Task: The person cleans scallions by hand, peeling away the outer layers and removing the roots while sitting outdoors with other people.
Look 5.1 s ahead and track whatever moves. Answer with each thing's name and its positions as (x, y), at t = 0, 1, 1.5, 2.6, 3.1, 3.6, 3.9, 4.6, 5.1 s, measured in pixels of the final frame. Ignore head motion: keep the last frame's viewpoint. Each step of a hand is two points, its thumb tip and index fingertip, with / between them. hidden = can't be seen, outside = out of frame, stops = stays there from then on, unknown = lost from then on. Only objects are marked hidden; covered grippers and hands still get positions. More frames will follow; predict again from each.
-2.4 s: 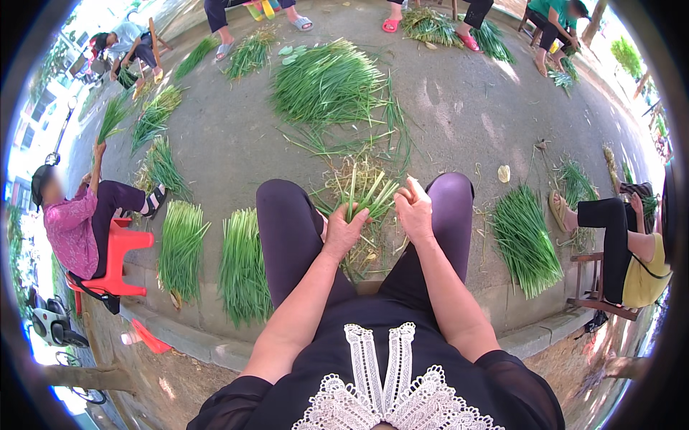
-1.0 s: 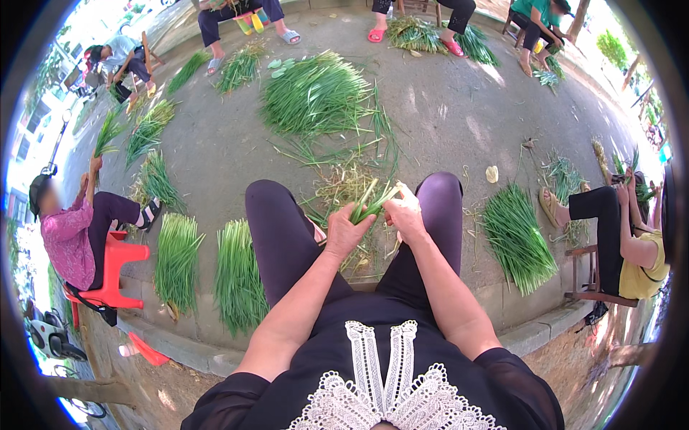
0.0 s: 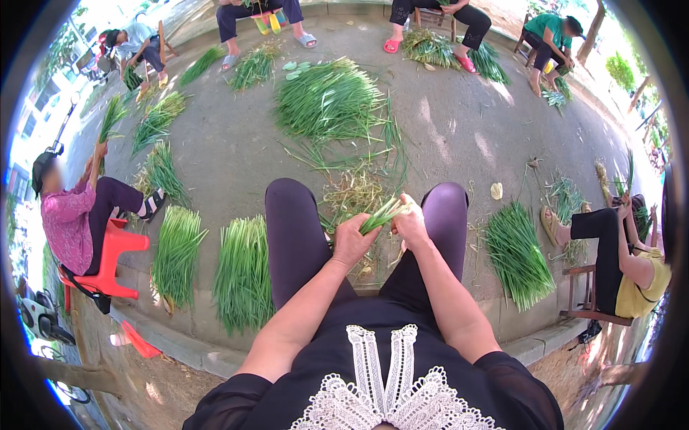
small bunch of green scallions: (375, 220) (363, 215) (368, 218) (348, 211) (350, 211) (360, 214) (365, 215) (362, 217) (359, 214)
left hand: (379, 229)/(371, 222) (371, 221)/(364, 215) (376, 227)/(368, 219) (360, 214)/(357, 213) (362, 214)/(358, 212) (370, 219)/(366, 213) (374, 224)/(372, 218) (373, 225)/(369, 219) (370, 222)/(365, 218)
right hand: (393, 212)/(401, 194) (393, 210)/(406, 190) (394, 211)/(403, 191) (402, 211)/(408, 193) (391, 215)/(388, 215) (386, 213)/(383, 209) (396, 206)/(406, 192) (397, 209)/(402, 193) (412, 197)/(414, 188)

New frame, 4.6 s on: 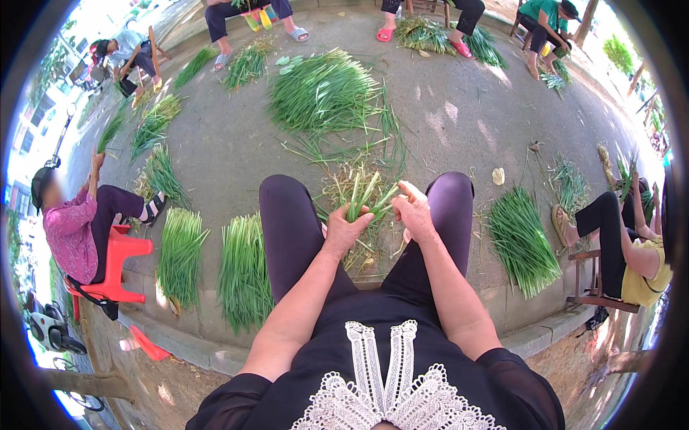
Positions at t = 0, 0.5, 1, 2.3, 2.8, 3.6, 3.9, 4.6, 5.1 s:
right hand: (394, 200)/(399, 183) (409, 186)/(412, 177) (399, 195)/(409, 178) (385, 225)/(380, 223) (398, 205)/(406, 181) (390, 222)/(391, 222) (390, 214)/(393, 223) (391, 203)/(392, 213) (406, 191)/(402, 200)

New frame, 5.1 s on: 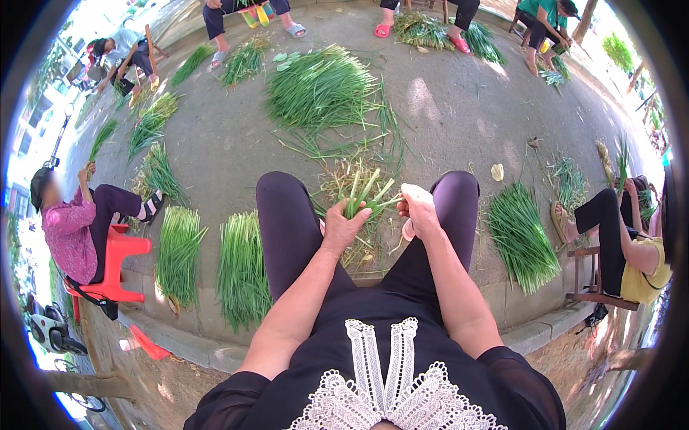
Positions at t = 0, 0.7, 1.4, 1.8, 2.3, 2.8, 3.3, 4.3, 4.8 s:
small bunch of green scallions: (357, 204) (338, 199) (350, 204) (350, 203) (354, 203) (355, 205) (353, 203) (362, 207) (363, 207)
left hand: (368, 211)/(363, 207) (353, 201)/(349, 200) (362, 210)/(358, 207) (363, 209)/(358, 206) (366, 208)/(368, 208) (369, 210)/(367, 207) (368, 211)/(363, 207) (376, 217)/(369, 211) (376, 219)/(369, 213)
right hand: (404, 187)/(400, 196) (387, 206)/(391, 206) (412, 184)/(408, 190) (392, 194)/(388, 194) (383, 195)/(382, 205) (385, 197)/(383, 190) (383, 201)/(384, 188) (387, 204)/(383, 192) (389, 209)/(387, 191)

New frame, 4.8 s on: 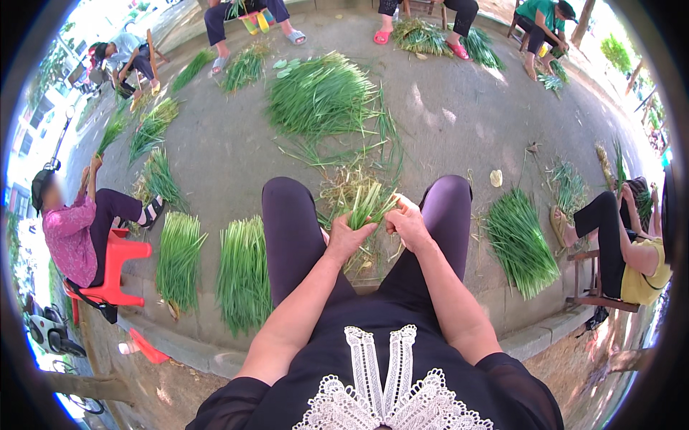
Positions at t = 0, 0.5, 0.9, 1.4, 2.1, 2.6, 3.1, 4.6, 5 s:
right hand: (388, 216)/(386, 198) (388, 210)/(394, 193) (384, 211)/(385, 205) (388, 213)/(385, 206) (389, 212)/(390, 209) (386, 208)/(387, 202) (384, 213)/(384, 206) (384, 215)/(383, 228) (394, 207)/(390, 216)

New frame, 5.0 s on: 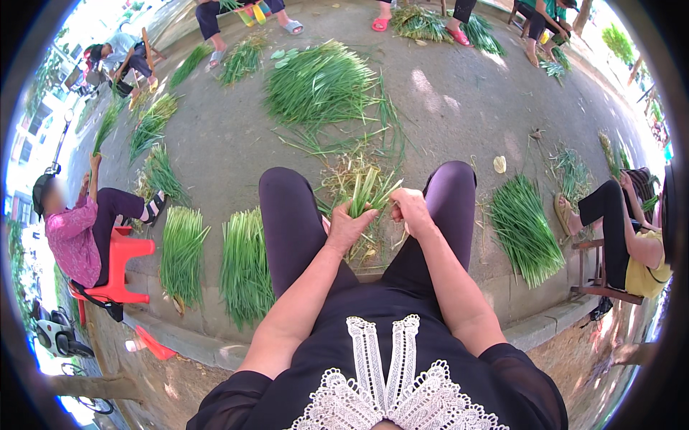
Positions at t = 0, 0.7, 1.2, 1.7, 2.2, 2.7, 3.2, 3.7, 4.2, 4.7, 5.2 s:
small bunch of green scallions: (361, 203) (360, 204) (359, 203) (347, 199) (349, 200) (360, 203) (368, 206) (369, 204) (352, 202) (364, 205) (375, 215)
left hand: (375, 213)/(369, 208) (375, 213)/(368, 208) (373, 212)/(367, 208) (363, 204)/(357, 202) (365, 205)/(364, 204) (374, 211)/(368, 207) (376, 217)/(371, 212) (376, 215)/(371, 213) (369, 211)/(367, 210) (375, 216)/(369, 216) (383, 224)/(377, 226)
right hand: (395, 195)/(392, 203) (403, 182)/(402, 174) (396, 190)/(398, 182) (377, 224)/(382, 223) (379, 202)/(377, 209) (384, 200)/(385, 213) (389, 204)/(391, 212) (389, 204)/(391, 211) (406, 190)/(402, 193) (406, 182)/(411, 172) (397, 188)/(393, 190)

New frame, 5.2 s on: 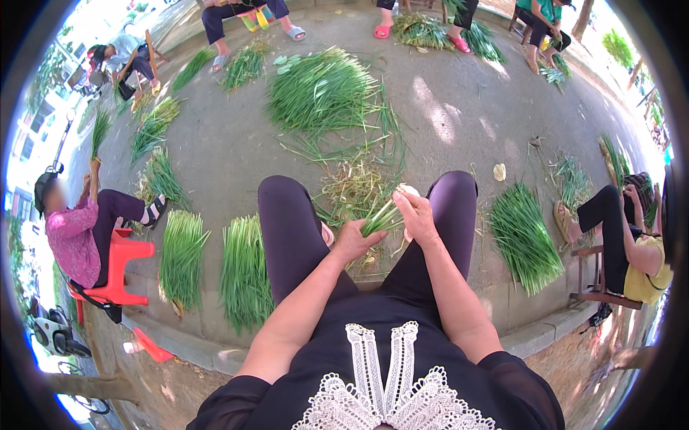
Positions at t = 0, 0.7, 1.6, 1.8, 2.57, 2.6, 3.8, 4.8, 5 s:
left hand: (383, 231)/(377, 234) (381, 223)/(370, 223) (374, 215)/(373, 220) (374, 215)/(374, 221) (374, 217)/(373, 220) (374, 217)/(373, 220) (365, 209)/(371, 220) (378, 222)/(373, 224) (377, 225)/(374, 219)
right hand: (398, 196)/(394, 198) (380, 212)/(385, 208) (391, 202)/(391, 212) (397, 199)/(396, 207) (392, 202)/(396, 194) (393, 202)/(395, 196) (410, 190)/(409, 183) (396, 202)/(395, 192) (398, 207)/(395, 203)

